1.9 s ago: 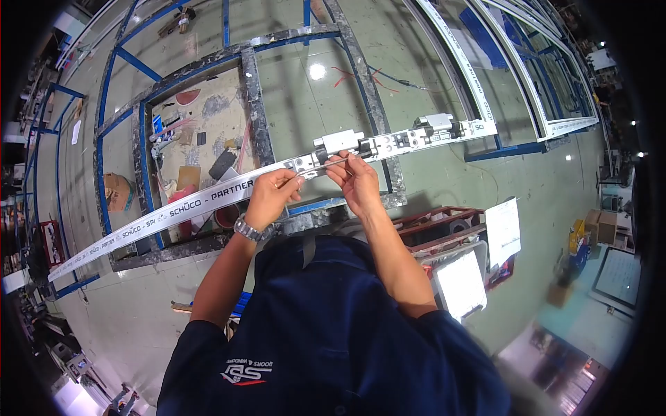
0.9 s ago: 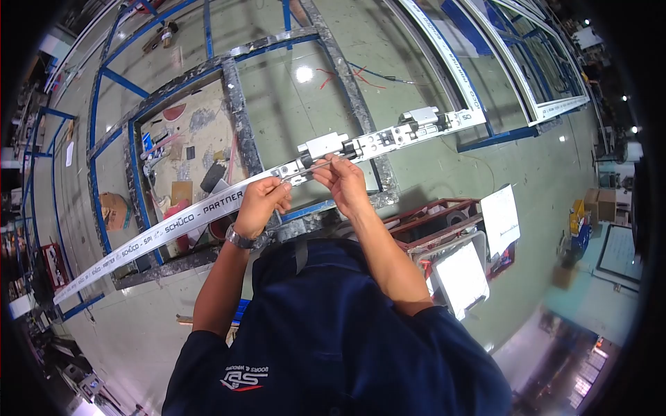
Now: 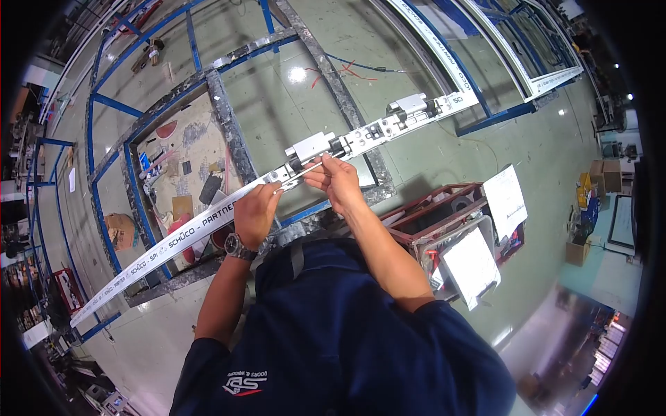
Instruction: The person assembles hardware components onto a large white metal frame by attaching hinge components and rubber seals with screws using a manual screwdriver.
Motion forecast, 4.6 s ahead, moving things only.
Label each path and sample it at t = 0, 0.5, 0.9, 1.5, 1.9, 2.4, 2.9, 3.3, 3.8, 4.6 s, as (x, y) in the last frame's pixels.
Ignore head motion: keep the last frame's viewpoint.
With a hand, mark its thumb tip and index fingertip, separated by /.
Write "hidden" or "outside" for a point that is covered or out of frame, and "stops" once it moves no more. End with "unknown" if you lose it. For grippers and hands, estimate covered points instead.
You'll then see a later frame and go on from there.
long metal hex key: (302, 174) (295, 182) (295, 178) (296, 176) (296, 175) (295, 174) (295, 173) (296, 170) (327, 154) (320, 131)
left hand: (282, 194)/(279, 193) (280, 200)/(276, 203) (273, 196)/(269, 184) (277, 192)/(268, 190) (286, 197)/(281, 192) (271, 195)/(270, 191) (276, 184)/(278, 193) (273, 177)/(277, 184) (313, 183)/(311, 175) (329, 155)/(332, 159)
right hand: (326, 155)/(316, 161) (325, 153)/(316, 160) (328, 152)/(319, 158) (326, 153)/(315, 158) (334, 153)/(321, 154) (322, 156)/(314, 161) (327, 153)/(315, 158) (327, 153)/(316, 157) (335, 128)/(336, 146) (305, 107)/(320, 116)

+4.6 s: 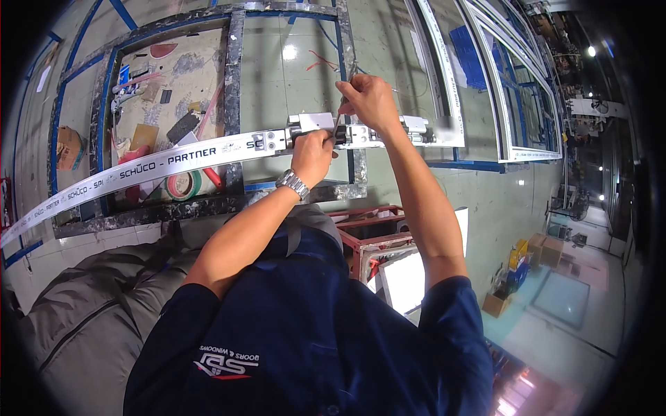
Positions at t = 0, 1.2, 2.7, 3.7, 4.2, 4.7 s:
long metal hex key: (339, 112) (338, 108) (339, 105) (377, 59) (368, 126) (361, 105)
left hand: (334, 139)/(333, 143) (335, 139)/(337, 144) (273, 131)/(276, 149) (279, 138)/(272, 134) (287, 145)/(284, 124) (289, 144)/(286, 125)
right hand: (340, 84)/(348, 99) (341, 81)/(340, 87) (340, 75)/(339, 84) (378, 53)/(366, 60) (365, 137)/(362, 124) (355, 117)/(358, 120)

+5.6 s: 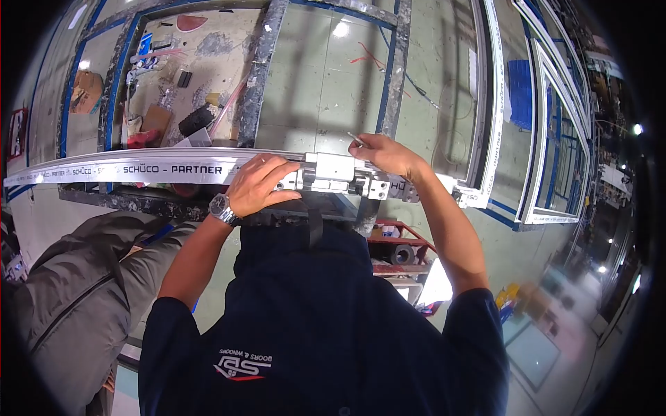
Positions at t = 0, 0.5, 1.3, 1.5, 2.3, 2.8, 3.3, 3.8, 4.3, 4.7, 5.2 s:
long metal hex key: (362, 144) (385, 140) (372, 141) (390, 136) (474, 209) (487, 224) (452, 222) (456, 216) stops
silver concealed hinge: (333, 172) (335, 172) (332, 150) stops
left hand: (295, 196)/(296, 165) (299, 137)/(282, 162) (308, 134)/(291, 139) (304, 133)/(293, 124) (420, 208)/(426, 184) (434, 212)/(438, 193) (444, 211)/(443, 212) (435, 202)/(439, 203) (448, 204)/(450, 204) stops
right hand: (354, 150)/(356, 146) (368, 152)/(377, 140) (359, 146)/(367, 149) (382, 140)/(387, 136) (472, 209)/(472, 202) (498, 214)/(479, 219) (455, 230)/(456, 217) (472, 221)/(469, 224) (473, 212)/(469, 216) (470, 211)/(469, 212) (472, 222)/(474, 223)

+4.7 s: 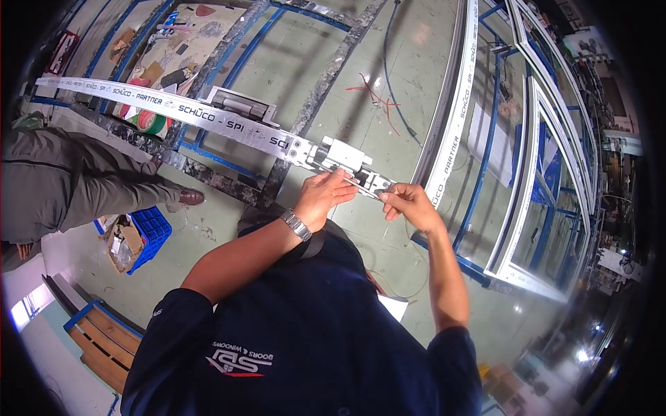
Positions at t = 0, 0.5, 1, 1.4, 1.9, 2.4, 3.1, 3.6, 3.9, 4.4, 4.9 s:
right hand: (383, 197)/(386, 203) (381, 207)/(388, 214) (381, 208)/(387, 208) (385, 209)/(380, 210) (380, 210)/(382, 206) (385, 204)/(388, 199) (384, 193)/(386, 191) (375, 191)/(380, 188) (379, 190)/(380, 188) (371, 189)/(378, 190) (375, 191)/(375, 191)

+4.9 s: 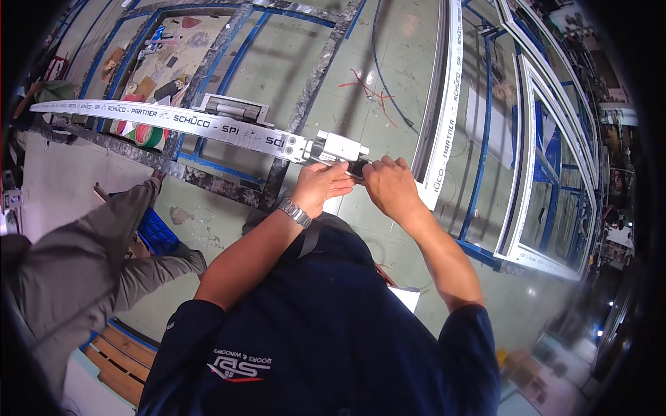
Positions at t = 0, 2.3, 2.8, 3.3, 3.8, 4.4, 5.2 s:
left hand: (346, 166)/(347, 168) (350, 184)/(359, 185) (347, 166)/(351, 169) (350, 169)/(353, 168) (311, 169)/(310, 161) (309, 167)/(316, 158) (357, 168)/(359, 163)
right hand: (374, 179)/(374, 180) (370, 183)/(374, 184) (366, 188)/(375, 187) (366, 190)/(376, 185) (363, 192)/(370, 184) (365, 193)/(370, 186) (306, 180)/(297, 181)

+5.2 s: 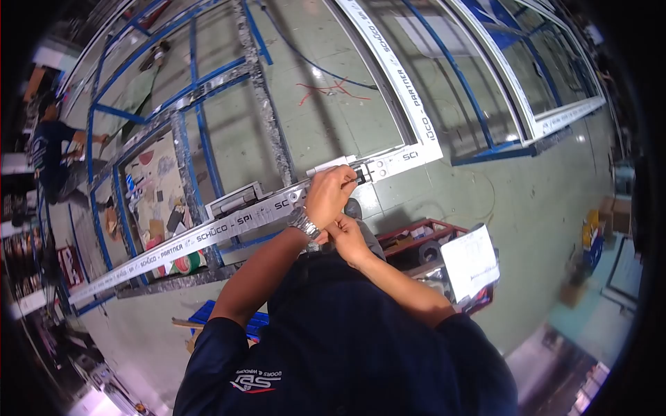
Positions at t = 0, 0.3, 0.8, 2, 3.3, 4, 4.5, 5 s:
long metal hex key: hidden hidden (341, 198) (315, 205) (318, 202) (318, 206) (312, 208) (309, 211)
left hand: (353, 182)/(352, 176) (356, 186)/(358, 182) (336, 190)/(335, 182) (297, 230)/(287, 223) (293, 215)/(301, 233) (293, 219)/(302, 234) (293, 217)/(301, 233) (293, 220)/(296, 223)
right hand: (324, 218)/(318, 223) (324, 215)/(317, 218) (326, 203)/(318, 201) (324, 196)/(317, 203) (326, 198)/(319, 201) (329, 197)/(321, 198) stops

